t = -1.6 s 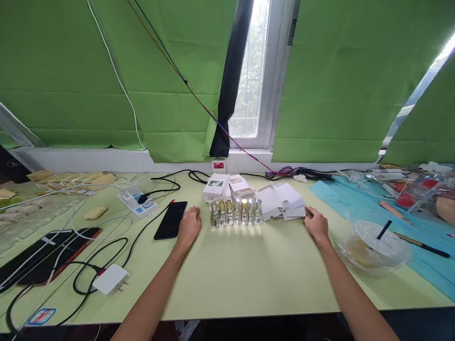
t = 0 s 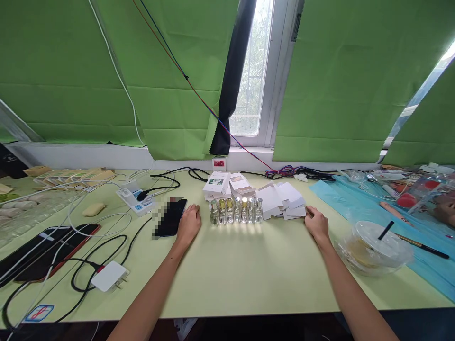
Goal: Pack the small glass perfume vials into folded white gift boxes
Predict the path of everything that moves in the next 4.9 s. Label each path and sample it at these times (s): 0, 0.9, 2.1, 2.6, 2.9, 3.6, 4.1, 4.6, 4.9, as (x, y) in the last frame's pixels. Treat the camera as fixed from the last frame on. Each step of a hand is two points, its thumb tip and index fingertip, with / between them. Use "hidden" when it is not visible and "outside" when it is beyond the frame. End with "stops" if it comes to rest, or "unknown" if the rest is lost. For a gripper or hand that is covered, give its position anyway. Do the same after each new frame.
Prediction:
left hand: (196, 213)/(202, 210) (196, 212)/(202, 210) (197, 213)/(202, 209) (200, 209)/(203, 208) (204, 211)/(208, 211) (206, 209)/(209, 210) (210, 205)/(212, 208) (194, 231)/(187, 220) (202, 216)/(201, 210)
right hand: (307, 214)/(303, 207) (308, 214)/(303, 208) (313, 213)/(307, 207) (300, 207)/(303, 200) (257, 228)/(250, 226) (224, 241)/(223, 247) (224, 239)/(224, 247) (224, 240)/(219, 245) (226, 239)/(220, 244)

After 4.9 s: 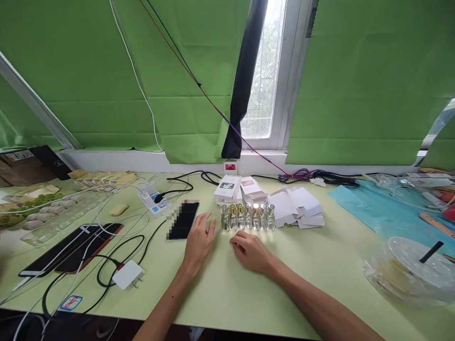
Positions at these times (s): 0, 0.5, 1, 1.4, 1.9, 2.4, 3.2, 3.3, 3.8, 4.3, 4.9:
small glass perfume vial: (225, 221) (225, 220) (225, 236) (235, 244) (237, 245) (239, 242) (240, 242) (242, 242) (255, 239) (254, 239) (251, 241)
silver vial cap: (224, 208) (225, 208) (223, 224) (234, 231) (224, 223) (218, 214) (217, 226) (217, 228) (216, 238) stops
gold vial cap: (232, 208) (232, 208) (232, 208) (232, 208) (232, 208) (232, 208) (232, 208) (233, 208) (232, 214) (230, 213) (218, 210)
left hand: (214, 220)/(213, 214) (229, 212)/(229, 210) (227, 228)/(229, 226) (236, 237)/(236, 234) (233, 222)/(230, 225) (225, 212)/(223, 215) (239, 209)/(239, 208) (238, 209)/(239, 210) (237, 214)/(236, 219) (236, 213)/(234, 217) (223, 206)/(225, 210)
right hand: (237, 244)/(230, 249) (238, 240)/(230, 243) (227, 249)/(228, 219) (234, 256)/(232, 226) (231, 259)/(236, 224) (233, 253)/(238, 227) (233, 252)/(237, 231) (236, 251)/(239, 231) (249, 244)/(254, 228) (248, 243)/(253, 229) (244, 247)/(248, 230)

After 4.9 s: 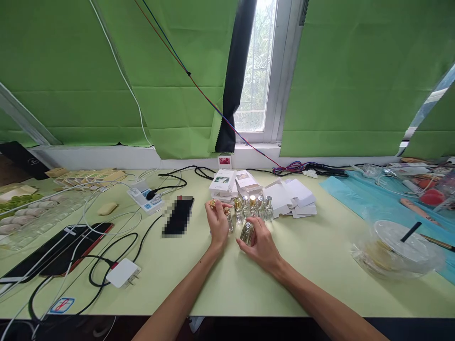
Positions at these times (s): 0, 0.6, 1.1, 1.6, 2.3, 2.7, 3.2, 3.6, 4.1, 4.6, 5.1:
small glass perfume vial: (247, 233) (245, 234) (242, 235) (242, 236) (241, 235) (231, 247) (212, 245) (210, 230) (215, 226) (218, 218) (217, 213)
gold vial cap: (213, 205) (222, 205) (221, 205) (213, 210) (208, 225) stops
left hand: (219, 200)/(220, 204) (229, 205)/(224, 205) (227, 203)/(223, 203) (221, 206)/(217, 210) (198, 203)/(207, 212) (219, 222)/(228, 212) (211, 220)/(214, 223) (208, 220)/(213, 223) (220, 236)/(217, 221) (224, 227)/(220, 213) (225, 218)/(217, 199)
right hand: (240, 239)/(244, 222) (240, 240)/(242, 223) (237, 244)/(237, 225) (236, 245)/(237, 225) (237, 248)/(237, 224) (229, 262)/(226, 235) (208, 259)/(205, 230) (209, 237)/(211, 215) (226, 230)/(222, 203) (239, 203)/(236, 190) (244, 208)/(238, 199)

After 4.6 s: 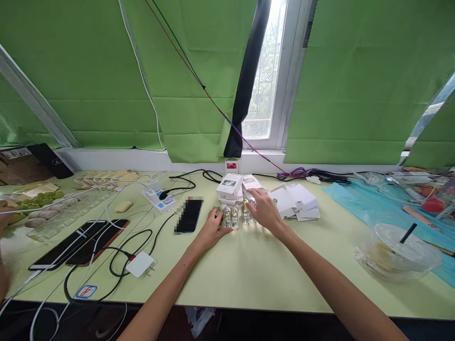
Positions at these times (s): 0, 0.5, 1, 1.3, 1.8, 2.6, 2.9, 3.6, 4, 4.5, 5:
small glass perfume vial: (246, 215) (246, 215) (247, 219) (251, 231) (252, 232) (252, 231) (254, 232) (251, 235) stops
small glass perfume vial: (254, 213) (253, 215) (258, 223) (260, 231) (262, 232) (265, 229) (262, 230) stops
gold vial cap: (245, 205) (245, 205) (246, 207) (248, 219) (251, 224) (251, 221) (244, 217) (236, 229) hidden hidden hidden
silver vial cap: (255, 204) (256, 207) (258, 210) (260, 218) (263, 223) (266, 219) (275, 215) (272, 230) hidden hidden hidden
left hand: (232, 227)/(228, 213) (234, 217)/(226, 200) (249, 209)/(250, 207) (252, 220)/(254, 219) (253, 225)/(255, 228) (254, 222)/(254, 221) (246, 218)/(248, 215) (239, 230)/(240, 225) (253, 222)/(256, 225) (238, 225)/(242, 221) (260, 236)/(258, 216)
right hand: (247, 203)/(245, 191) (251, 209)/(245, 200) (254, 217)/(249, 210) (257, 222)/(255, 219) (259, 225)/(256, 228) (262, 220)/(258, 222) (271, 217)/(266, 212) (274, 228)/(272, 220) (261, 220)/(255, 218) (260, 222)/(255, 221) (256, 222)/(261, 230)

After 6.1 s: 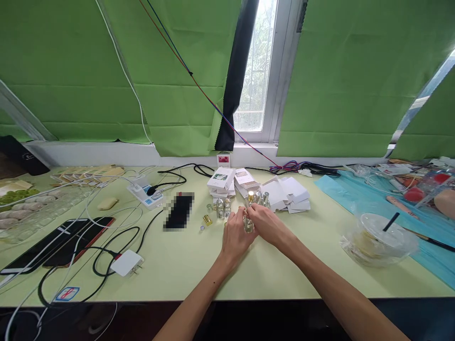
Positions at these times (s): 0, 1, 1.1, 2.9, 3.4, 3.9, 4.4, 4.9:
small glass perfume vial: (247, 224) hidden hidden (235, 219) stops
silver vial cap: (266, 195) (266, 195) (266, 195) hidden hidden hidden (255, 171) hidden
left hand: (252, 226)/(250, 215) (247, 207)/(241, 196) (250, 201)/(245, 192) (270, 201)/(265, 206) (266, 202)/(265, 207) (270, 194)/(265, 202) (258, 171)/(251, 181) (243, 194)/(240, 197)
right hand: (261, 220)/(248, 222) (266, 201)/(266, 193) (263, 203)/(265, 189) unknown

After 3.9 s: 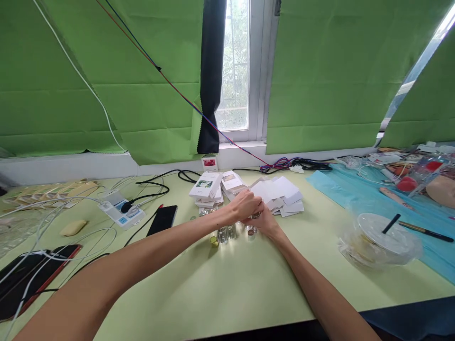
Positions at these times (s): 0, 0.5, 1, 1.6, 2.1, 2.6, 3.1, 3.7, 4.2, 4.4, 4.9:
gold vial cap: (237, 205) (237, 205) (237, 205) hidden hidden hidden hidden (231, 200) (222, 207) stops
left hand: (260, 201)/(255, 210) (244, 177)/(238, 188) (231, 203)/(228, 206) (250, 223)/(248, 205) (250, 223)/(248, 207) (240, 211)/(241, 207) unknown
right hand: (242, 220)/(249, 209) (242, 219)/(248, 205) (243, 211)/(243, 210) (243, 209)/(243, 210) (246, 204)/(242, 207) (249, 202)/(248, 198) (237, 221)/(231, 197) (236, 222)/(233, 204) (241, 217)/(240, 199) (249, 232)/(253, 200) (244, 237)/(250, 202)

